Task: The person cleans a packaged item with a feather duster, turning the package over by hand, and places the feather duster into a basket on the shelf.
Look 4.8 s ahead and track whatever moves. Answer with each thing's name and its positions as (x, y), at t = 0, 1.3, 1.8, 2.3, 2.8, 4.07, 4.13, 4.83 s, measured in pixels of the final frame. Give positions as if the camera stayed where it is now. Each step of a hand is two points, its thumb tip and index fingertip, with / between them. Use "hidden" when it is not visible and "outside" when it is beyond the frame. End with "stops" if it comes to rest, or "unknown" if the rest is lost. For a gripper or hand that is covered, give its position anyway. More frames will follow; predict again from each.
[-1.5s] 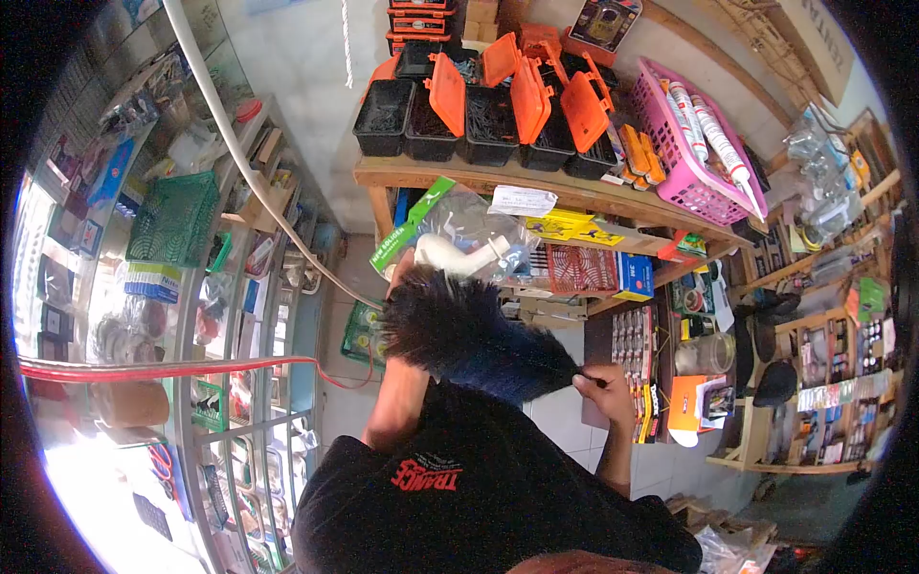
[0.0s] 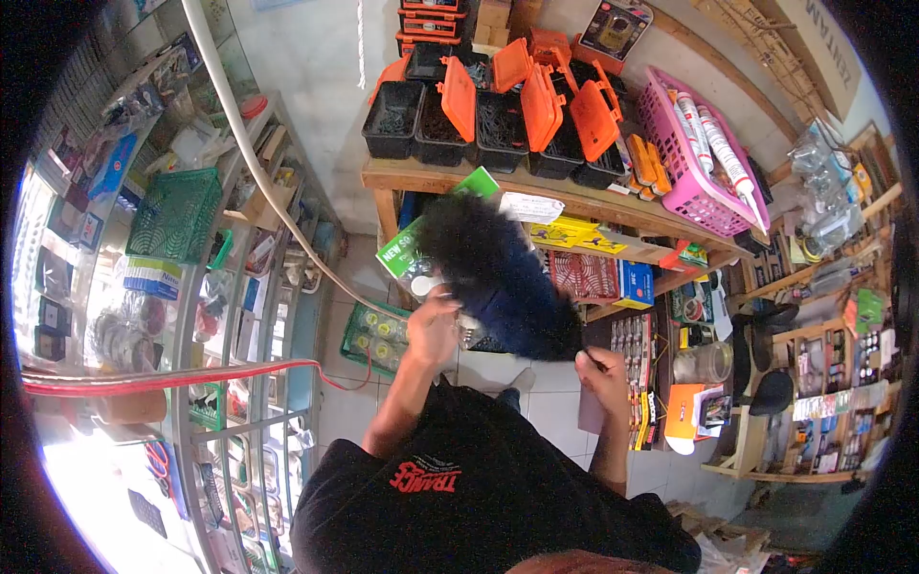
black and blue feather duster: (503, 284) (477, 289) (485, 272) (490, 275) (459, 333) (469, 346) (486, 330) (580, 292)
bagged cream faucet with green label: (428, 251) (467, 222) (429, 268) (414, 256) (431, 231) (503, 262) (508, 259) (467, 273)
left hand: (447, 299)/(463, 280) (449, 308)/(462, 279) (436, 303)/(458, 272) (381, 267)/(426, 245) (370, 246)/(418, 226) (469, 279)/(490, 271) (460, 270)/(490, 265) (432, 259)/(460, 256)
right hand: (578, 356)/(587, 376) (562, 355)/(574, 374) (558, 357)/(569, 375) (557, 364)/(564, 378) (561, 374)/(569, 387) (567, 376)/(580, 393) (568, 374)/(580, 392) (611, 375)/(616, 393)

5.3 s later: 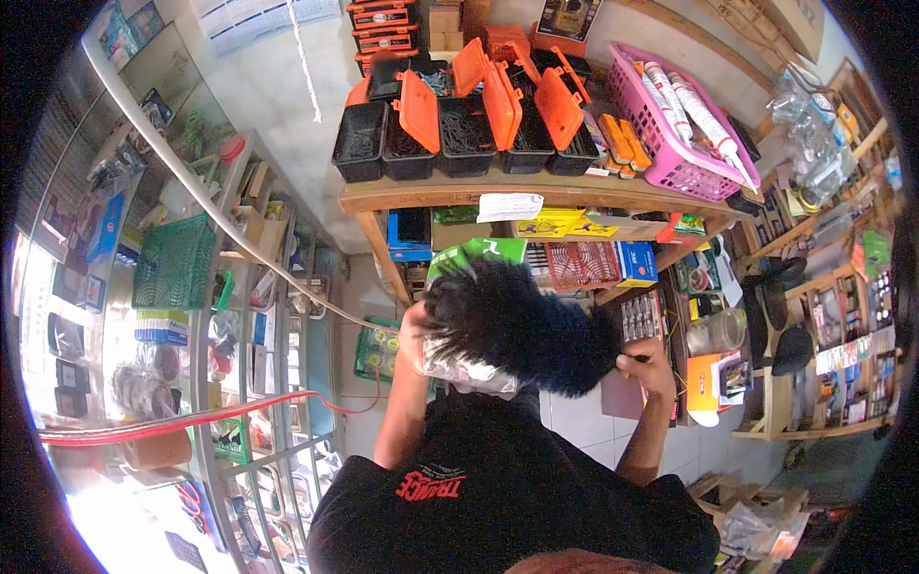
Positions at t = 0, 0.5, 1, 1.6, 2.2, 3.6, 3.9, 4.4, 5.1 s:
black and blue feather duster: (524, 327) (657, 153) (678, 74) (672, 100) stops
bagged cream faucet with green label: (471, 323) (485, 295) (464, 304) (488, 300) (479, 267) (458, 227) (473, 234) stops
left hand: (427, 298)/(455, 289) (447, 285)/(489, 283) (427, 299)/(460, 289) (466, 295)/(493, 296) (434, 265)/(465, 273) (405, 323)/(428, 316) (407, 346)/(428, 341) (411, 363)/(427, 360) (422, 361)/(435, 361)
right hand: (616, 353)/(628, 368) (672, 262)/(670, 247) (691, 137)/(700, 116) (548, 312)/(557, 282) (516, 281)/(510, 268) (465, 241)/(468, 224) (511, 294)/(510, 297) (512, 255)/(508, 263) (500, 250)/(499, 254)

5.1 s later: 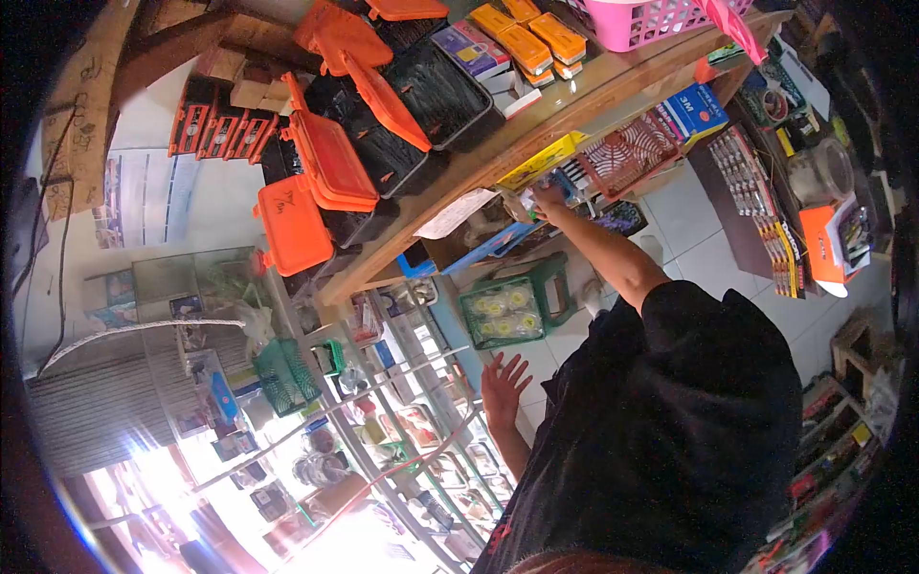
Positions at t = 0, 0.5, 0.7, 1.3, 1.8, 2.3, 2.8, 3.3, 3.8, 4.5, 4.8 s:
black and blue feather duster: (725, 20) (725, 20) (725, 20) (725, 20) (725, 20) (725, 20) outside (583, 171) (593, 320) (616, 371) (625, 353)
bagged white faucet with green label: (526, 201) (544, 204) (560, 226) (585, 316) (610, 355) (590, 354) (567, 360) (544, 346) (544, 350) (588, 336) (607, 320)
left hand: (485, 367)/(503, 354) (493, 345)/(510, 332) (515, 317)/(531, 307) (578, 332)/(577, 296) (605, 369)/(610, 327) (581, 378)/(583, 345) (524, 378)/(544, 355) (508, 370)/(529, 343) (522, 360)/(533, 320) (563, 374)/(578, 360) (591, 375)/(591, 348)
right hand: (527, 187)/(530, 191) (565, 202)/(565, 203) (593, 231)/(588, 235) (644, 312)/(638, 294) (605, 330)/(607, 319) (755, 59)/(706, 56) (750, 66)/(687, 42) (658, 414)/(652, 394) (668, 399)/(669, 394) (701, 396)/(697, 385) (714, 386)/(715, 378)

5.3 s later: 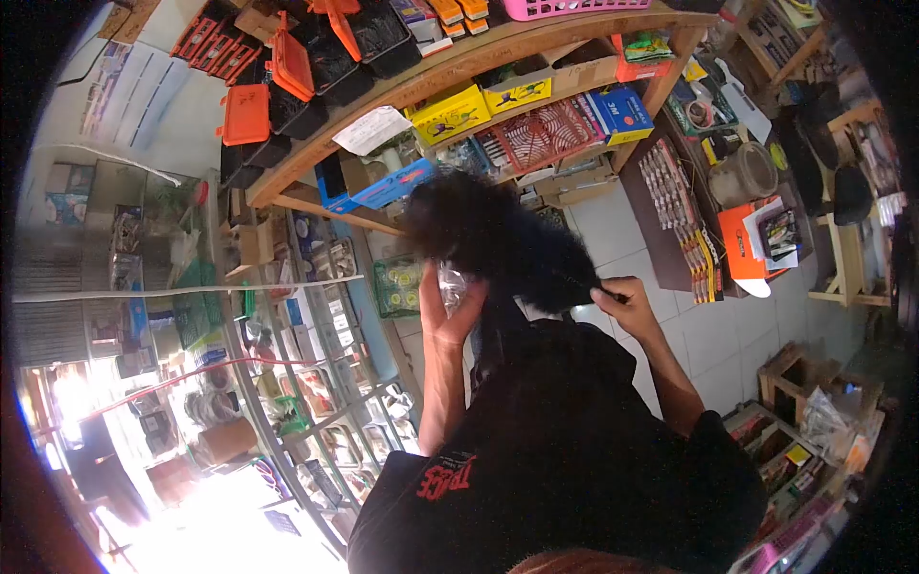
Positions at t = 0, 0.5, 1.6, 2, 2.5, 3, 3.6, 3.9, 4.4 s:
black and blue feather duster: (500, 244) (458, 310) (515, 259) (504, 305) (523, 316) (516, 311) (541, 251) (552, 229) (540, 234)
bagged white faucet with green label: (454, 284) (459, 233) (477, 304) (486, 213) (482, 221) (453, 218) (450, 216) (470, 237) (494, 265)
left hand: (470, 276)/(474, 256) (471, 291)/(470, 265) (513, 288)/(512, 261) (477, 263)/(477, 230) (464, 257)/(470, 231) (404, 261)/(439, 219) (424, 252)/(457, 221) (449, 254)/(467, 225) (488, 272)/(481, 244)
right hand: (592, 299)/(596, 303) (572, 320)/(581, 320) (620, 324)/(625, 320) (620, 329)/(636, 332) (637, 328)/(647, 332) (623, 335)/(624, 333) (626, 316)/(629, 325) (620, 311)/(620, 322) (610, 312)/(609, 312)

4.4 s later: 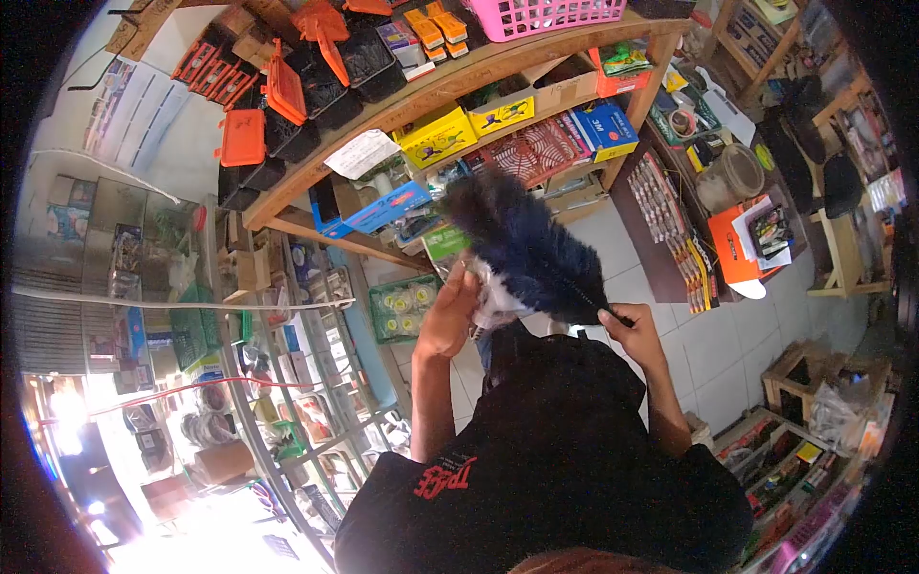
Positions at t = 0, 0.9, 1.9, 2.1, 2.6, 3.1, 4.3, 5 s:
black and blue feather duster: (527, 248) (509, 216) (559, 177) (569, 175) (559, 272) (580, 267) (564, 251) (554, 224)
bagged white faucet with green label: (481, 280) (557, 331) (562, 318) (566, 312) (536, 306) (536, 290) (526, 287) (481, 216)
left hand: (475, 286)/(468, 260) (539, 321)/(547, 311) (516, 320)/(544, 309) (533, 310)/(558, 294) (489, 293)/(506, 280) (500, 291)/(511, 277) (478, 279)/(496, 258) (445, 246)/(466, 212)
right hand: (600, 320)/(599, 321) (589, 300)/(598, 264) (598, 293)/(601, 272) (601, 285)/(607, 264) (651, 296)/(667, 310) (653, 298)/(662, 310) (645, 284)/(649, 301) (604, 294)/(602, 314)

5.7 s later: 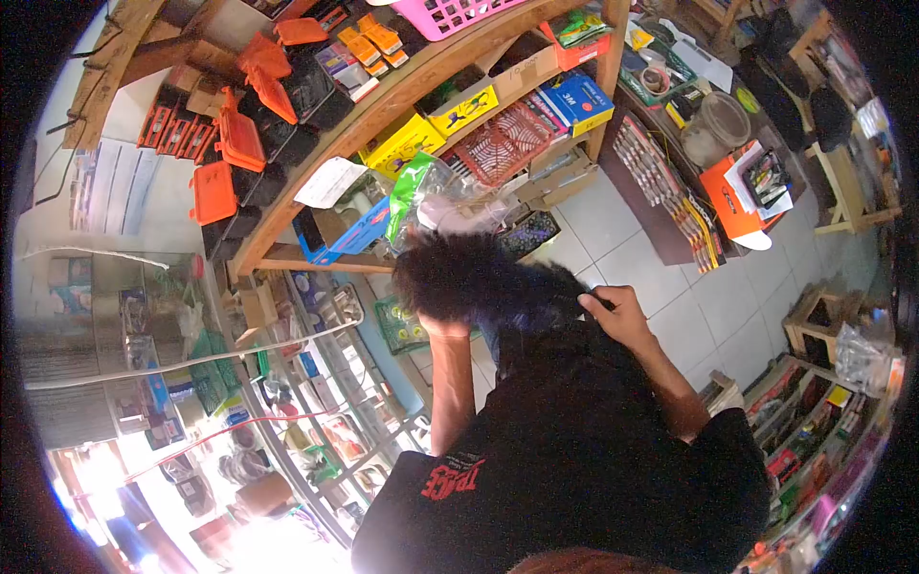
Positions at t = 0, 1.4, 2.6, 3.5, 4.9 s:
black and blue feather duster: (485, 284) (479, 223) (573, 135) (567, 179) (521, 257)
bagged white faucet with green label: (442, 208) (423, 238) (554, 294) (547, 291) (529, 312)
left hand: (412, 265)/(418, 235) (450, 262)/(470, 233) (501, 298)/(536, 271) (504, 285)/(536, 269) (486, 301)/(493, 282)
right hand: (584, 297)/(595, 308) (562, 286)/(567, 302) (614, 268)/(616, 234) (657, 262)/(657, 273) (627, 286)/(650, 298)

